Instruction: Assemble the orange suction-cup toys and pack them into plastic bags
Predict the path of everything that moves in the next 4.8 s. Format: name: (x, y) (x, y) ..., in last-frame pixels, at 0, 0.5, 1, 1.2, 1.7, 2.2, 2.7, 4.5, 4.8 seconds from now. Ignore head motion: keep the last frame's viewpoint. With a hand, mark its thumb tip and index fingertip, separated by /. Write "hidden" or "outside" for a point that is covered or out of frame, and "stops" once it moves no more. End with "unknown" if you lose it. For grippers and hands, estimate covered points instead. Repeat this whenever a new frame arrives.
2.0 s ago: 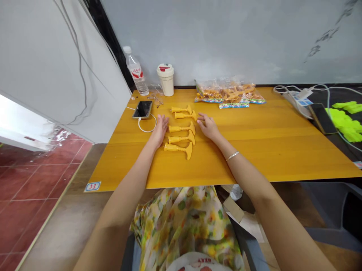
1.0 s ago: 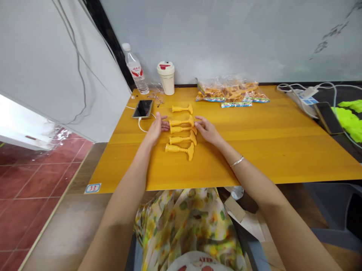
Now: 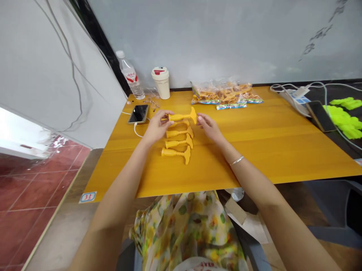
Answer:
orange T-handle corkscrew: (190, 116) (190, 127) (188, 128) (187, 127) (185, 126) (210, 115) (213, 121) (216, 118) (216, 118)
orange T-handle corkscrew: (185, 123) (185, 123) (185, 123) (185, 123) (185, 123) (185, 123) (185, 123) (212, 111) (212, 124)
orange corkscrew cap: (174, 117) (171, 127) (170, 129) (169, 128) (168, 127) (154, 116) (165, 117) stops
left hand: (173, 122)/(173, 115) (166, 120)/(169, 125) (163, 120)/(167, 128) (163, 120)/(166, 129) unknown
right hand: (197, 118)/(195, 116) (190, 129)/(188, 127) (189, 131)/(186, 135) (191, 129)/(184, 129) (190, 130)/(185, 131) (216, 111)/(216, 105) (218, 119)/(218, 113) (206, 114)/(206, 112) (209, 125)/(211, 121)

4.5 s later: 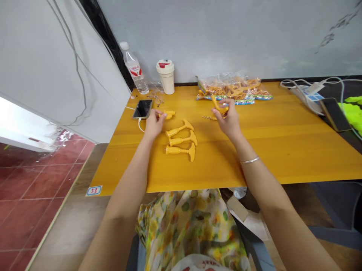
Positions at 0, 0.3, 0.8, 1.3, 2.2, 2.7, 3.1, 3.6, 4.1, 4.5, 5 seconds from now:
orange T-handle corkscrew: (219, 107) (218, 121) (221, 123) (215, 124) (220, 124) (216, 124) (220, 124) (224, 126) stops
orange T-handle corkscrew: (186, 125) (186, 125) (186, 125) (190, 125) (188, 125) (189, 124) (200, 121) (210, 112) (228, 110) (223, 118) (222, 120)
orange corkscrew cap: (171, 133) (171, 133) (171, 133) (176, 133) (176, 130) (173, 126) (178, 122) (168, 119) (170, 127) stops
right hand: (213, 110)/(213, 108) (215, 121)/(217, 117) (219, 124)/(221, 119) (214, 123)/(219, 120) (221, 122)/(226, 114) (219, 124)/(216, 122) (200, 120)/(197, 118) (212, 115)/(208, 114) (233, 103)/(230, 108) (228, 112)/(228, 113) (227, 115)/(227, 115)

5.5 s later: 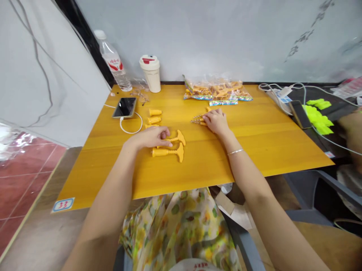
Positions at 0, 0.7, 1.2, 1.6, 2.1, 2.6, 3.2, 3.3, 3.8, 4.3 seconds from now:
orange T-handle corkscrew: (204, 123) (215, 127) stops
orange T-handle corkscrew: (178, 138) (182, 126) (183, 130) (178, 139) (176, 112) (194, 112) (201, 127) (203, 132) (203, 135) hidden
orange corkscrew cap: (165, 140) (164, 127) (164, 133) (154, 139) (156, 125) (153, 112) (156, 134) (156, 135) (154, 130) (154, 133)
left hand: (172, 146)/(168, 138) (171, 130)/(170, 127) (172, 129)/(166, 135) (167, 134)/(164, 144) (165, 120)/(166, 125) (154, 114)/(153, 113) (155, 137)/(158, 134) (155, 137)/(158, 134) (157, 134)/(159, 127) (167, 157)/(168, 152)
right hand: (204, 117)/(204, 118) (189, 120)/(187, 110) (182, 130)/(179, 134) (173, 144)/(172, 142) (187, 119)/(181, 113) (194, 115)/(189, 112) (206, 120)/(204, 118) (208, 122)/(206, 123) (199, 137)/(199, 133) (190, 127)/(191, 128)

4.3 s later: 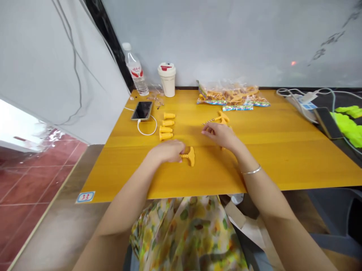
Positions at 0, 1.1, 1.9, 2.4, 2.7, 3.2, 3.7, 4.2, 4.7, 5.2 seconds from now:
orange T-handle corkscrew: (189, 156) (198, 134) (198, 131) (235, 107) (238, 110) (226, 140) (225, 142) (220, 139) (215, 137) (215, 137)
orange corkscrew cap: hidden (177, 130) (178, 126) (170, 135) (172, 142) (169, 142) stops
left hand: (180, 160)/(180, 156) (176, 120)/(174, 126) (174, 113)/(174, 123) (169, 132)/(165, 130) (172, 146)/(169, 146) (173, 144)/(169, 138) (170, 140)/(161, 129) (173, 143)/(165, 125) (159, 132)/(156, 125) (165, 148)/(155, 131)
right hand: (203, 132)/(204, 132) (197, 136)/(194, 138) (195, 134)/(192, 138) (231, 104)/(232, 96) (237, 104)/(234, 104) (222, 139)/(224, 134) (219, 146)/(228, 134) (208, 143)/(211, 130) (238, 132)/(242, 126) (239, 148)/(241, 136)

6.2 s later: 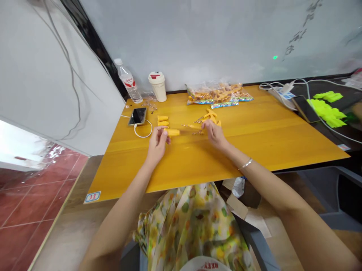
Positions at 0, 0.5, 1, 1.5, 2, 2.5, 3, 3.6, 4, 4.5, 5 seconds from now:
orange T-handle corkscrew: (198, 126) (203, 118) (199, 120) (198, 126) (190, 123) (195, 124) (194, 123) (196, 141) (191, 151) stops
orange T-handle corkscrew: (201, 132) (201, 132) (201, 132) (201, 132) (201, 132) hidden hidden hidden (211, 135) (204, 133) (195, 128)
orange corkscrew cap: (163, 135) (163, 135) (163, 135) (163, 135) (163, 135) (163, 135) (163, 135) (163, 135) (163, 135) (166, 136) (173, 132)
orange corkscrew cap: (173, 132) (174, 126) (174, 126) (181, 128) (172, 124) (176, 126) (176, 126) (179, 143) (177, 147) (174, 148) (174, 148)
left hand: (167, 131)/(167, 129) (166, 122)/(165, 128) (167, 122)/(167, 129) (180, 128)/(177, 127) (168, 121)/(168, 125) (177, 128)/(171, 125) (176, 128)/(170, 125) (183, 148)/(186, 145) (180, 151)/(182, 150) (163, 139)/(166, 135) (173, 135)/(175, 129)
right hand: (205, 123)/(200, 130) (216, 107)/(207, 119) (213, 109)/(206, 121) (205, 111)/(197, 123) (192, 133)/(190, 115) (194, 119)/(194, 134) (194, 123)/(195, 128) (195, 120)/(200, 136) (206, 128)/(206, 129) (201, 133)/(202, 132) (192, 129)/(191, 128)

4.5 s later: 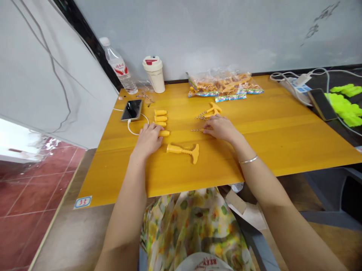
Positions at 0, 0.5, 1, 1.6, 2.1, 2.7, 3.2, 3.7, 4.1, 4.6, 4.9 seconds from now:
orange T-handle corkscrew: (223, 121) (223, 121) (223, 121) (223, 121) (223, 121) (223, 121) (223, 121) (212, 121) (199, 120) (192, 127) (193, 132)
orange T-handle corkscrew: (206, 130) (197, 124) (194, 129) (197, 132) (196, 124) (194, 131) (194, 140) stops
orange corkscrew cap: (161, 124) (161, 124) (161, 124) (161, 124) (161, 124) (161, 124) (161, 124) (161, 125) (169, 122) (176, 126) (176, 130)
orange corkscrew cap: (164, 133) (172, 129) (176, 131) (177, 134) (170, 128) (175, 133) (177, 142) stops
left hand: (161, 137)/(164, 132) (172, 133)/(174, 126) (183, 134)/(181, 129) (186, 137)/(181, 132) (179, 130)/(176, 126) (182, 136)/(179, 131) (182, 144)/(183, 141) (160, 130)/(161, 122) (169, 126)/(169, 119) (179, 130)/(178, 123) (182, 134)/(181, 127)
right hand: (204, 130)/(205, 129) (195, 126)/(193, 125) (190, 136)/(185, 128) (193, 123)/(195, 111) (203, 129)/(190, 120) (194, 120)/(198, 138) (198, 126)/(203, 134) (213, 120)/(214, 121) (202, 120)/(199, 118) (193, 126)/(189, 125) (191, 124)/(192, 119)

